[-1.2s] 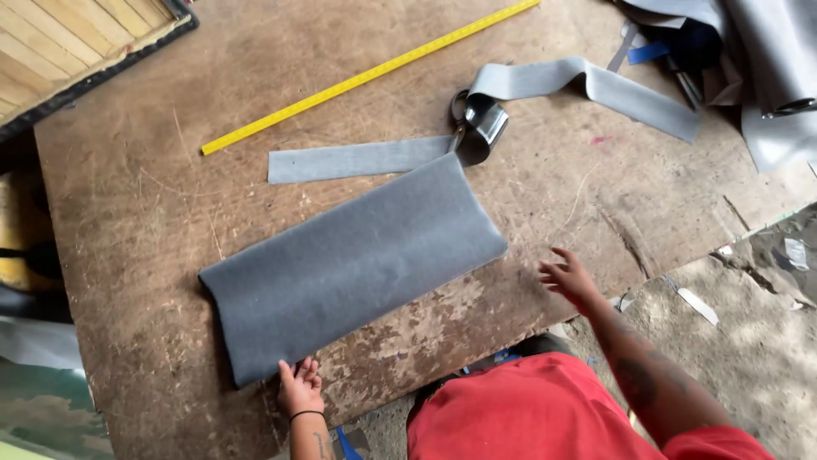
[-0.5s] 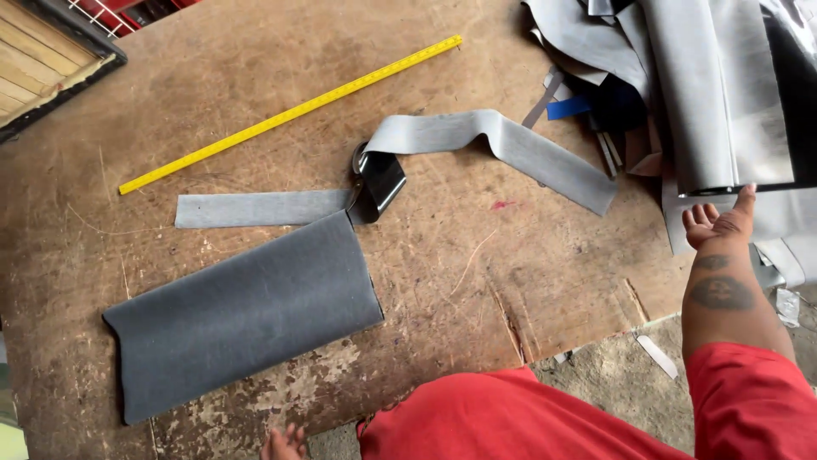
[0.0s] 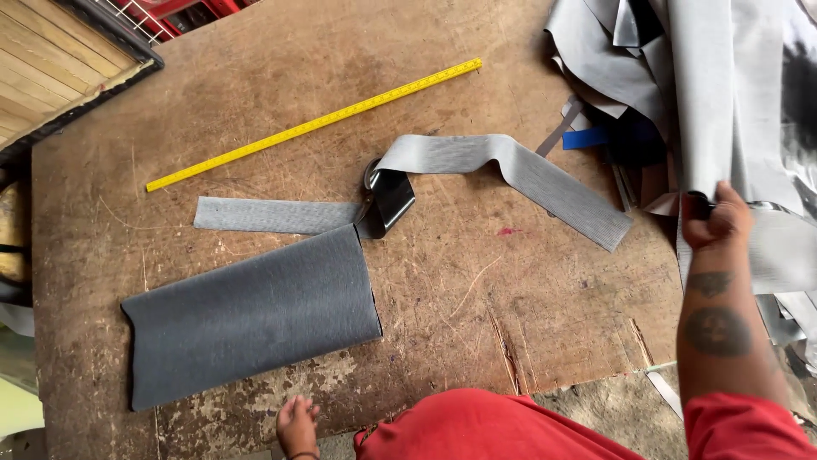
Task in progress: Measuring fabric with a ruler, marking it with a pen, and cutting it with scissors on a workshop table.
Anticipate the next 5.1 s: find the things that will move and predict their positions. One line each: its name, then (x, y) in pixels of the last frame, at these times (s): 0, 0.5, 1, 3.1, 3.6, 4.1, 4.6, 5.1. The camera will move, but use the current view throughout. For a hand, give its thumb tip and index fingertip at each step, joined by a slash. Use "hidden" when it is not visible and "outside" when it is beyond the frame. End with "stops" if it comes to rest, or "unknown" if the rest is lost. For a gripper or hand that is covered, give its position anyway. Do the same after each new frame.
rolled gray fabric with black backing: (728, 102) (570, 247) (526, 252) (247, 307) stops
folded light gray fabric sheet: hidden (757, 104) hidden (764, 55) (639, 189) (593, 215) (240, 262) (222, 321)
left hand: (302, 396)/(301, 396) (448, 263)/(454, 262) (464, 260)/(468, 244) (376, 346)/(364, 343) (517, 226)/(520, 245) (545, 255)/(546, 249) (264, 317)/(265, 297) (176, 369)/(208, 359)
right hand: (721, 177)/(717, 176) (592, 376)/(578, 372) (599, 430)/(614, 412) (740, 141)/(740, 149) (564, 336)/(563, 323) (548, 352)/(538, 350) (358, 306)/(364, 291) (356, 277)/(371, 269)

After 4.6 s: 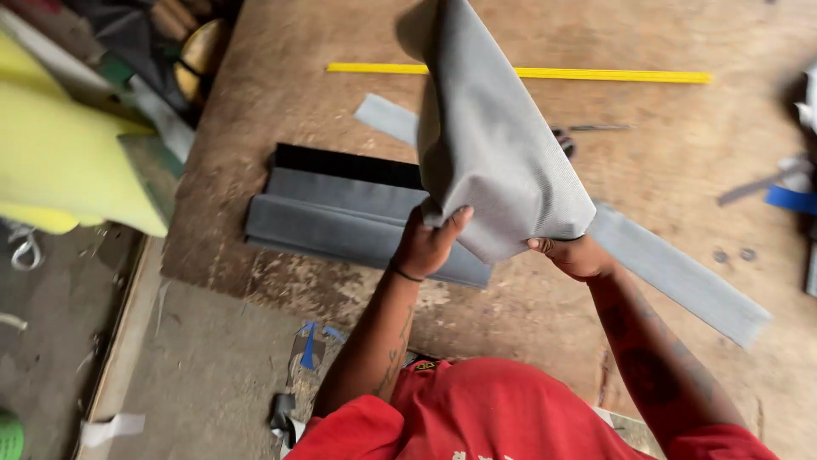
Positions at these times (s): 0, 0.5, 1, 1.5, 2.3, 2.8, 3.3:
folded light gray fabric sheet: (492, 147) (376, 208) (371, 181) (381, 186) (364, 206) (361, 213) (402, 190)
left hand: (471, 208)/(473, 192) (305, 227)/(324, 234) (301, 173)/(301, 177) (271, 196)/(258, 201) (266, 178)/(251, 183) (311, 225)/(292, 209) (439, 268)/(425, 256)
right hand: (523, 246)/(521, 239) (484, 229)/(497, 229) (481, 203)/(502, 177) (486, 218)/(521, 210) (502, 246)/(508, 249) (532, 299)/(540, 295) outside

